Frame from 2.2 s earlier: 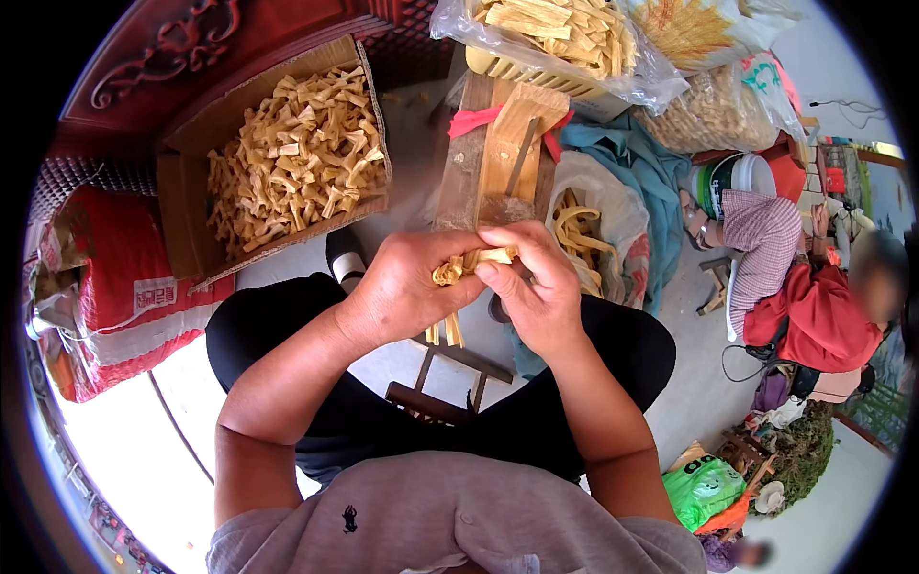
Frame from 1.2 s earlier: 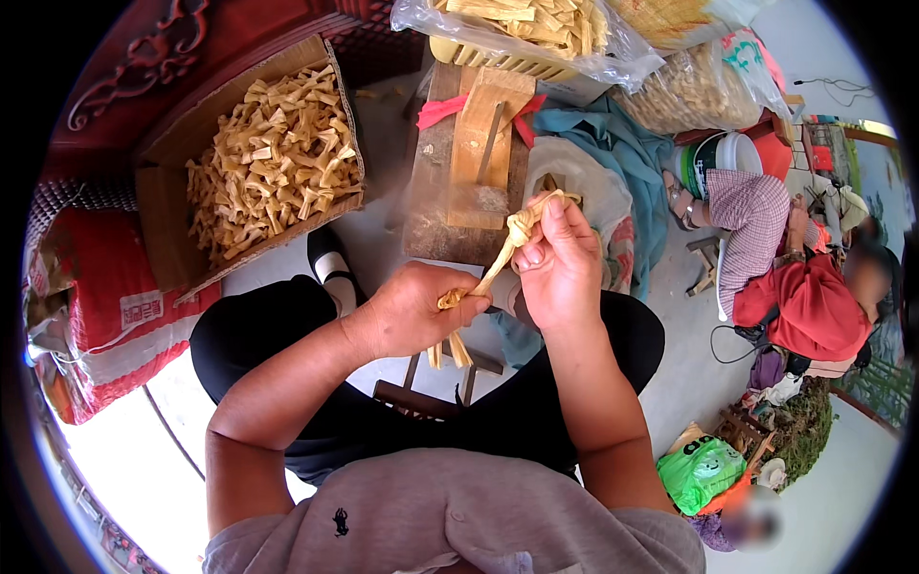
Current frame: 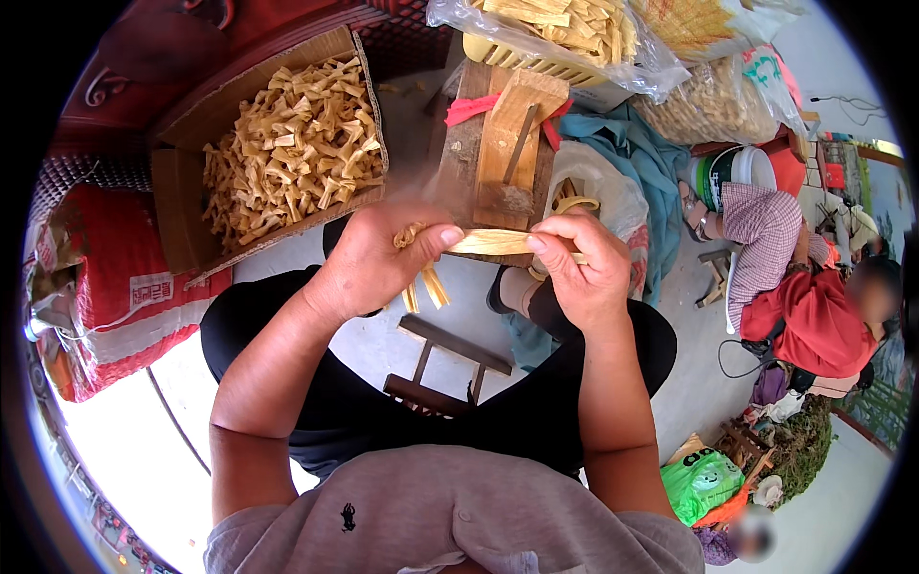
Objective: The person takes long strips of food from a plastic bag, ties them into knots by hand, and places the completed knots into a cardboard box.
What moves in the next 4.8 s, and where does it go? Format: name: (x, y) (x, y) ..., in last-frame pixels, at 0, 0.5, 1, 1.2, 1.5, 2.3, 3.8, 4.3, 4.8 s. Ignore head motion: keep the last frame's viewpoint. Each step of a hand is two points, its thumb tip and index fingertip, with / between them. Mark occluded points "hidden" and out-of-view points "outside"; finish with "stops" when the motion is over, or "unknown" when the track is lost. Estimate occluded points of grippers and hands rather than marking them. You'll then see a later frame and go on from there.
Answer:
bunch of yellow tofu skin knots: (415, 258) (442, 285) (436, 321) (452, 307) (435, 302) (413, 265) (452, 262) (423, 230) (453, 206)
short yellow tofu skin strip: (498, 243) (491, 275) (478, 294) (473, 275) (460, 256) (478, 251) (519, 235) (515, 195) (523, 172)
left hand: (454, 240)/(446, 233) (484, 278)/(464, 297) (451, 301)/(462, 279) (465, 277)/(472, 251) (447, 272)/(461, 252) (464, 235)/(459, 231) (505, 245)/(503, 234) (472, 199)/(469, 188) (486, 178)/(483, 169)
right hand: (514, 250)/(533, 237) (476, 289)/(496, 286) (474, 292)/(472, 303) (479, 261)/(470, 264) (468, 267)/(469, 264) (493, 247)/(495, 257) (578, 194)/(553, 202) (557, 187)/(544, 181) (538, 167)/(546, 162)

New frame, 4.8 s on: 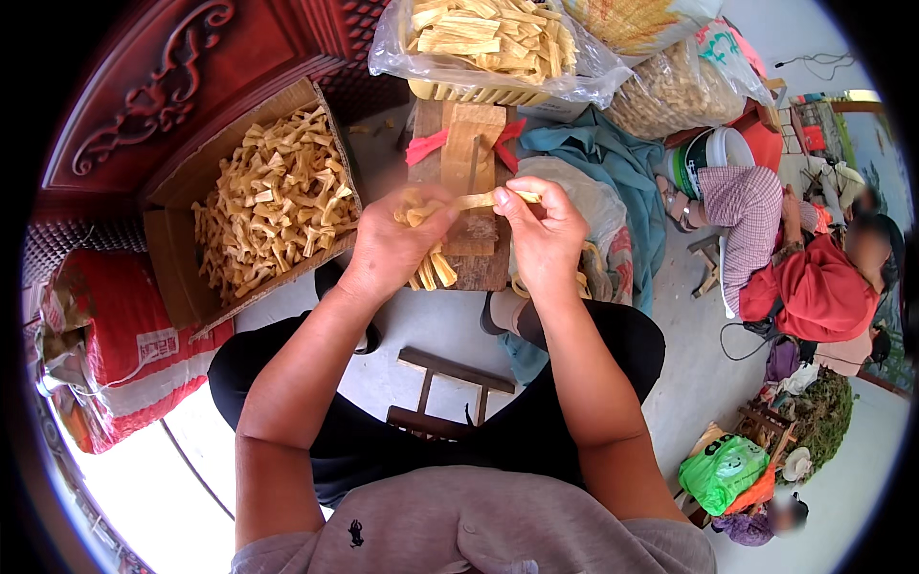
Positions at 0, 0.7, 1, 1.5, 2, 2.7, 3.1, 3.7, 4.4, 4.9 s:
bunch of yellow tofu skin knots: (424, 241) (370, 204) hidden hidden hidden hidden hidden hidden hidden hidden
short yellow tofu skin strip: (485, 199) (535, 187) (522, 202) (555, 178) (503, 8) hidden hidden hidden hidden hidden
long yellow tofu skin strip: hidden hidden hidden hidden hidden outside outside (573, 244) (576, 262) (717, 300)
left hand: (451, 210)/(447, 202) (371, 159)/(380, 165) (258, 165)/(265, 176) (272, 207)/(270, 189) (312, 201)/(312, 184) (316, 219)/(314, 206) (325, 244)/(322, 233) (358, 269)/(355, 254) (353, 263)/(353, 251) (419, 260)/(424, 242)
right hand: (498, 192)/(506, 186) (557, 181)/(554, 174) (541, 194)/(539, 189) (567, 189)/(567, 173) (515, 35)/(522, 12) unknown

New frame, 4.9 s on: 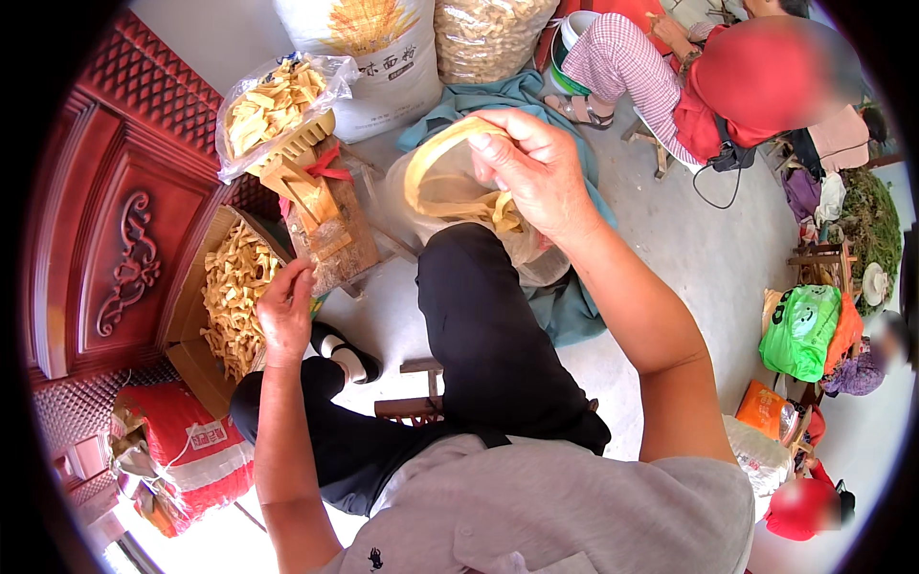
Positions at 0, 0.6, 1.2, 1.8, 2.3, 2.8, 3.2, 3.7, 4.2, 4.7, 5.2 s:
long yellow tofu skin strip: (448, 141) (451, 81) (458, 415) (359, 372) (358, 351) (325, 303) (323, 283) (324, 280) (300, 264) (297, 274) (307, 281)
left hand: (307, 274)/(307, 261) (317, 242)/(309, 228) (437, 358)/(431, 318) (282, 356)/(274, 343) (321, 326)/(313, 304) (324, 254)/(312, 230) (342, 270)/(354, 285) (327, 293)/(325, 276) (310, 264)/(300, 246) (281, 264)/(284, 261) (304, 273)/(303, 266)
right hand: (473, 138)/(459, 127) (625, 1)/(602, 24) (373, 451)/(337, 410) (395, 371)/(353, 364) (406, 356)/(421, 365) (319, 248)/(331, 243) (314, 281)/(325, 266) (323, 273)/(325, 284) (314, 240)/(317, 249) (318, 253)/(337, 289) (318, 261)/(334, 288)

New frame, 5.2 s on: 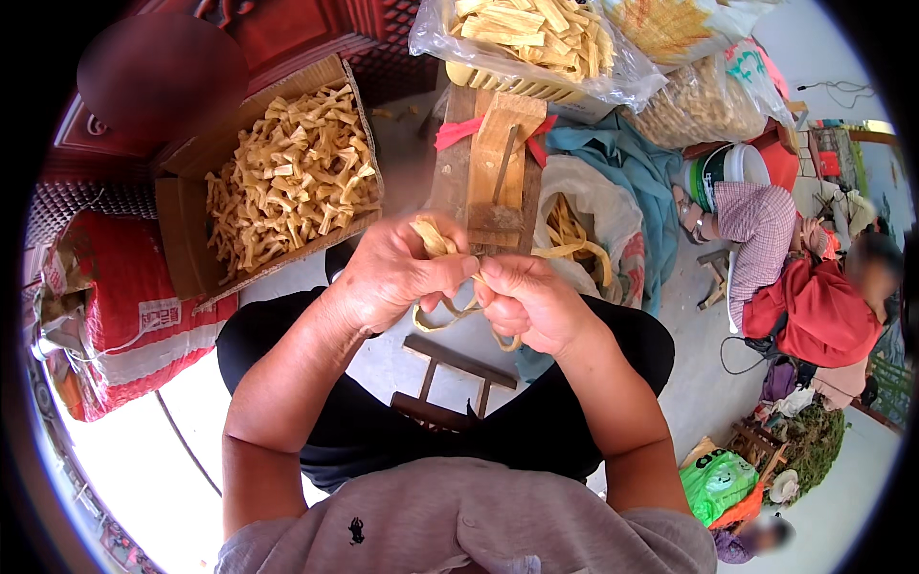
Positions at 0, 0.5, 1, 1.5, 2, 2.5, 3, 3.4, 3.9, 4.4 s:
long yellow tofu skin strip: (475, 287) (514, 194) (529, 223) (488, 282) (479, 285) (468, 289) (459, 298) (507, 205) (514, 222) (487, 295)
bunch of yellow tofu skin knots: hidden hidden (422, 194) (430, 324) (430, 289) (402, 279) (417, 271) (447, 213) (443, 233) (442, 326)
left hand: (471, 270)/(465, 253) (472, 186)/(467, 185) (444, 170)/(440, 173) (493, 361)/(500, 331) (472, 270)/(482, 242) (448, 261)/(456, 256) (467, 279)/(463, 257) (466, 196)/(466, 193) (473, 190)/(464, 193) (493, 342)/(514, 311)
right hand: (492, 264)/(489, 305) (525, 195)/(539, 198) (509, 214)/(531, 215) (503, 242)/(509, 255) (490, 251)/(474, 257) (482, 263)/(471, 299) (485, 267)/(474, 304) (526, 207)/(536, 212) (499, 224)/(524, 223) (489, 252)/(496, 267)

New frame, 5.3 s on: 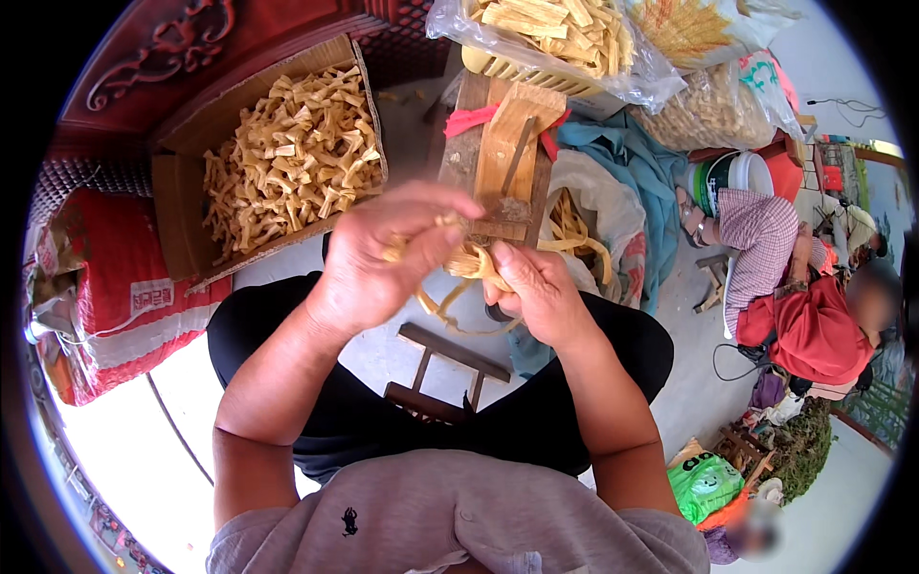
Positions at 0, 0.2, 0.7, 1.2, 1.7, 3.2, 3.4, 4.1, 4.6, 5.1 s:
long yellow tofu skin strip: (481, 265) (489, 254) (501, 268) (517, 215) (515, 206) (467, 287) (468, 250) (481, 251) (515, 202) (513, 232)
bunch of yellow tofu skin knots: (402, 263) (382, 239) (430, 270) (439, 228) (425, 220) (445, 317) (443, 270) (375, 244) (438, 211) (443, 244)
left hand: (455, 239)/(456, 244) (445, 210)/(449, 209) (491, 277)/(498, 228) (484, 205)/(483, 196) (457, 184)/(469, 166) (476, 287)/(479, 255) (464, 260)/(474, 232) (446, 223)/(443, 204) (480, 184)/(475, 190) (476, 214)/(488, 203)
right hand: (495, 250)/(488, 285) (521, 239)/(502, 283) (529, 244)/(523, 263) (531, 215)/(539, 217) (522, 204)/(532, 196) (466, 270)/(455, 270) (489, 250)/(477, 259) (508, 250)/(491, 289) (528, 202)/(542, 202) (500, 233)/(519, 231)

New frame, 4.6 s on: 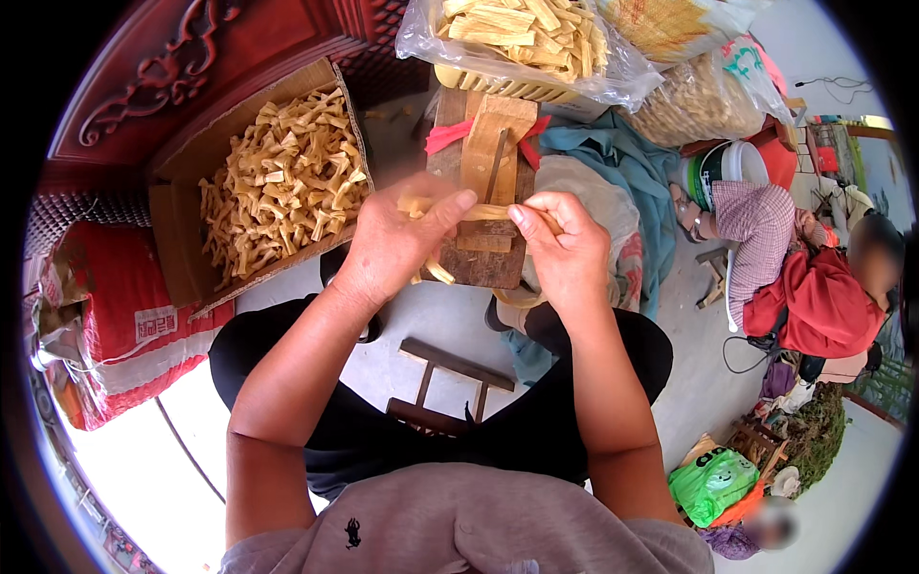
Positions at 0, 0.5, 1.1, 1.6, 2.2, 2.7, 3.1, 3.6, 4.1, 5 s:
long yellow tofu skin strip: (497, 214) (496, 245) (464, 291) (459, 278) (458, 262) (502, 198) (494, 226) (487, 339) (455, 260) (444, 269)
bunch of yellow tofu skin knots: (421, 230) (427, 261) (436, 318) (435, 289) (369, 265) (440, 220) (431, 239) (433, 369) (415, 276) (355, 272)
left hand: (460, 200)/(456, 205) (458, 230)/(469, 217) (448, 322)/(474, 290) (439, 286)/(452, 264) (421, 243)/(424, 230) (465, 192)/(463, 189) (454, 214)/(461, 201) (493, 369)/(493, 373) (446, 265)/(456, 236) (403, 237)/(408, 230)
right hand: (510, 213)/(524, 211) (482, 246)/(500, 244) (453, 290)/(442, 302) (466, 271)/(465, 273) (487, 262)/(475, 309) (512, 199)/(534, 201) (500, 230)/(508, 213) (500, 242)/(501, 247) (470, 248)/(452, 254) (496, 264)/(478, 304)

